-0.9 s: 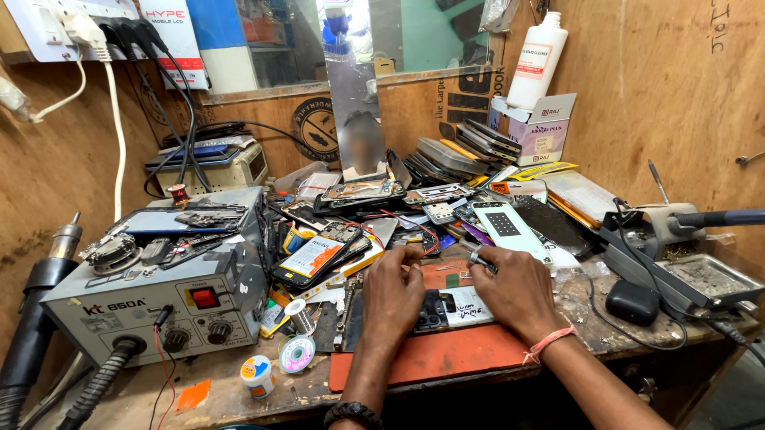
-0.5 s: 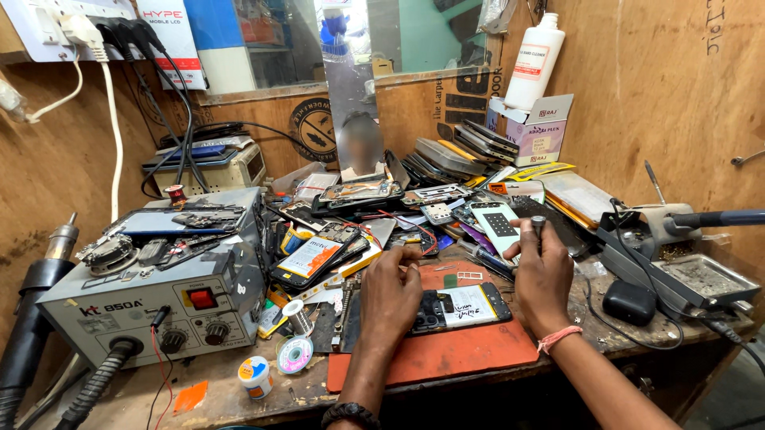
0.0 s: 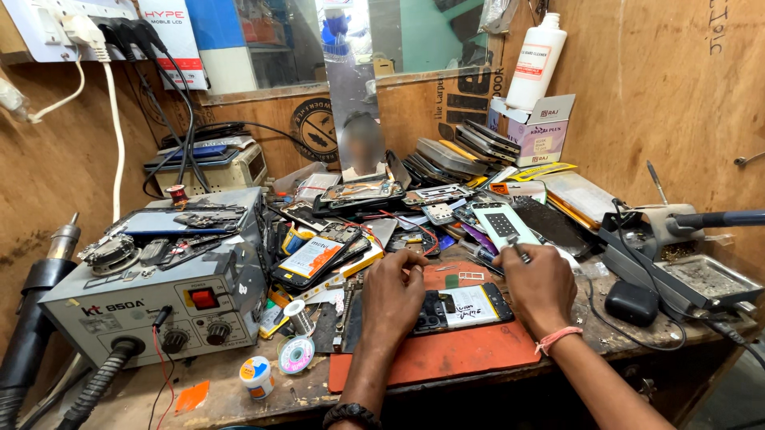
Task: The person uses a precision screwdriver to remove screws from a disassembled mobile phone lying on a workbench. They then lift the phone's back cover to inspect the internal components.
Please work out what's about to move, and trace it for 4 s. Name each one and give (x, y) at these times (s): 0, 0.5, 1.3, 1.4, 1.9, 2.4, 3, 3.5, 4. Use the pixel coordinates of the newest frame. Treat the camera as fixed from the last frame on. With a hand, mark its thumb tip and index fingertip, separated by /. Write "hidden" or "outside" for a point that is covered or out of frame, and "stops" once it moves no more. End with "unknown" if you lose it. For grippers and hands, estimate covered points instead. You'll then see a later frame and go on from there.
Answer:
precision screwdriver: (520, 251) (499, 260) (480, 262) (486, 260) (485, 262) (494, 257) (470, 263) (476, 261) (467, 272)
right hand: (504, 249)/(502, 262) (493, 271)/(499, 273) (465, 264)/(475, 274) (470, 263)/(479, 271) (478, 278)/(479, 275) (487, 264)/(489, 264) (479, 272)/(462, 254) (485, 272)/(472, 267) (471, 280)/(458, 269)

